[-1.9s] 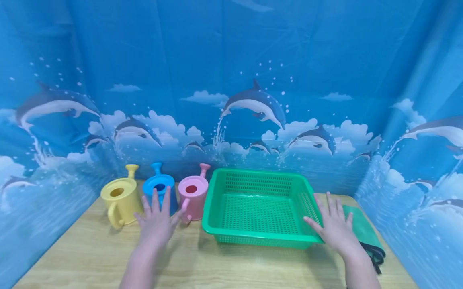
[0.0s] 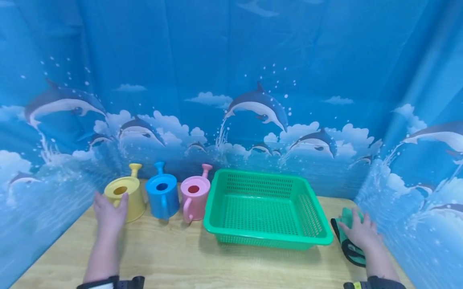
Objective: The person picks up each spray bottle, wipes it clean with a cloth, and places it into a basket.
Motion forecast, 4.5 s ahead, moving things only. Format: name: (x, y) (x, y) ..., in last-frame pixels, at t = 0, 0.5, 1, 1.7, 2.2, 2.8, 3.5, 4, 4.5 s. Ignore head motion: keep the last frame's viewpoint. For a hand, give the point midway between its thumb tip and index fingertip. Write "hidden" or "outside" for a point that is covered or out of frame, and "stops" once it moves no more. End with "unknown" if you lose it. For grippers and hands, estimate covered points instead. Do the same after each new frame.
left hand: (106, 193) (110, 204) (116, 207) (116, 207) (115, 209) (117, 208) (115, 205) (113, 200) (102, 198)
right hand: (345, 214) (348, 218) (344, 221) (339, 223) (338, 223) (340, 224) (342, 224) (345, 226) (346, 225)

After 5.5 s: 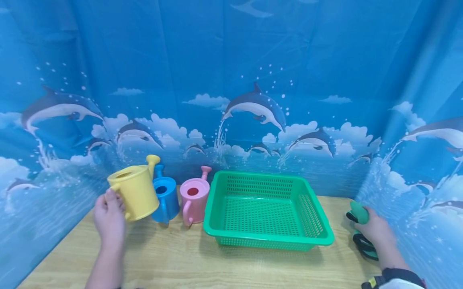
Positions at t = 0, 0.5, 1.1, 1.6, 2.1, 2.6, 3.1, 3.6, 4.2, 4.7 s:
yellow watering can: (135, 192) (142, 188) (160, 185) (185, 185) (211, 189) (231, 197) (239, 202) (241, 206) (242, 208) (235, 199)
green cloth with black trim: (360, 221) (362, 211) (358, 202) (335, 193) (314, 195) (288, 199) (272, 208) (264, 210) (262, 211) (252, 213)
left hand: (113, 192) (117, 190) (134, 187) (156, 186) (187, 188) (204, 193) (214, 196) (226, 202) (231, 206) (223, 201)
right hand: (359, 215) (362, 203) (357, 192) (335, 185) (314, 188) (287, 196) (270, 207) (262, 209) (256, 206) (246, 215)

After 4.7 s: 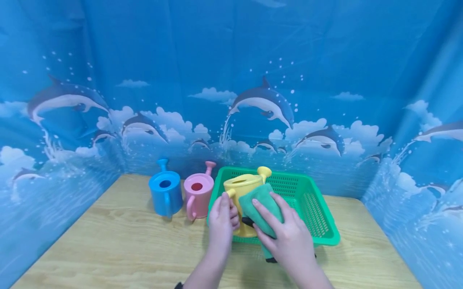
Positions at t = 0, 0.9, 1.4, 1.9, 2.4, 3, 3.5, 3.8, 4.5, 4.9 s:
yellow watering can: (240, 197) (243, 193) (247, 200) (249, 207) (240, 193) (241, 195) (252, 209) (249, 208) (238, 196) (238, 198)
green cloth with black trim: (258, 211) (259, 219) (266, 211) (271, 211) (258, 220) (262, 223) (277, 215) (274, 216) (263, 229) (267, 234)
left hand: (228, 198) (226, 197) (239, 206) (239, 207) (222, 197) (222, 198) (233, 204) (230, 204) (212, 195) (212, 195)
right hand: (252, 213) (252, 226) (261, 209) (265, 206) (251, 224) (254, 224) (272, 207) (268, 207) (256, 227) (259, 229)

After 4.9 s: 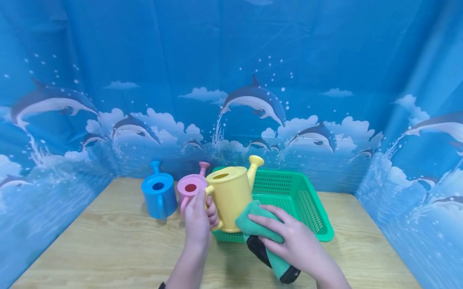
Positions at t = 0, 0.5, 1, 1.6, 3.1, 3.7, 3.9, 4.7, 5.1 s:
yellow watering can: (231, 197) (234, 202) (245, 209) (231, 199) (249, 211) (235, 201) (231, 198) (238, 201) (245, 205)
green cloth with black trim: (260, 233) (262, 221) (277, 215) (265, 225) (286, 219) (273, 221) (273, 225) (282, 225) (286, 221)
left hand: (205, 196) (212, 199) (222, 204) (204, 197) (222, 204) (207, 200) (202, 198) (206, 199) (214, 202)
right hand: (252, 228) (257, 212) (272, 200) (257, 214) (280, 198) (265, 208) (263, 208) (271, 203) (277, 197)

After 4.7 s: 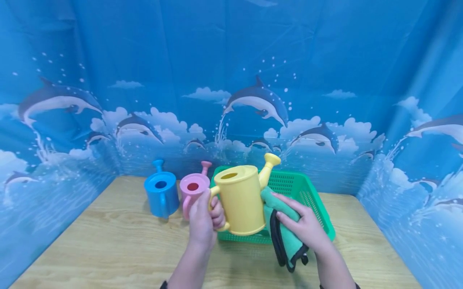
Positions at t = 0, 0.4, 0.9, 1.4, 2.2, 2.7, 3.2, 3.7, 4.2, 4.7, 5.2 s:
yellow watering can: (241, 200) (248, 204) (255, 207) (243, 201) (254, 207) (252, 205) (242, 198) (237, 195) (235, 194) (235, 190) (238, 191)
green cloth with black trim: (284, 224) (288, 220) (291, 213) (287, 225) (291, 216) (289, 214) (288, 228) (291, 230) (300, 225) (301, 222) (302, 221)
left hand: (209, 198) (217, 201) (223, 205) (211, 201) (224, 206) (221, 205) (210, 202) (206, 200) (210, 198) (218, 200) (226, 205)
right hand: (273, 202) (279, 196) (288, 188) (276, 202) (286, 194) (282, 192) (275, 204) (276, 207) (285, 200) (289, 197) (291, 196)

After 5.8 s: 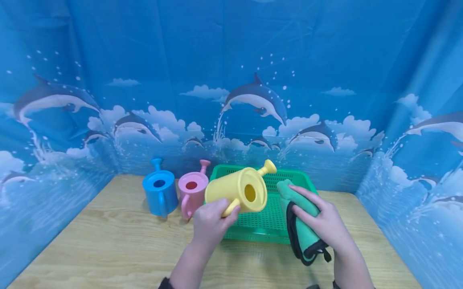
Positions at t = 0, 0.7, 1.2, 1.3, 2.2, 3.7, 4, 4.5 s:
yellow watering can: (236, 191) (238, 195) (243, 196) (245, 197) (245, 201) (226, 203) (264, 240) (265, 238)
green cloth with black trim: (302, 220) (304, 219) (305, 217) (306, 217) (303, 219) (248, 195) (234, 197) (231, 196)
left hand: (230, 212) (239, 219) (244, 223) (245, 224) (247, 228) (252, 229) (255, 233) (256, 234)
right hand: (290, 194) (292, 194) (293, 194) (293, 194) (291, 198) (238, 204) (227, 201) (224, 197)

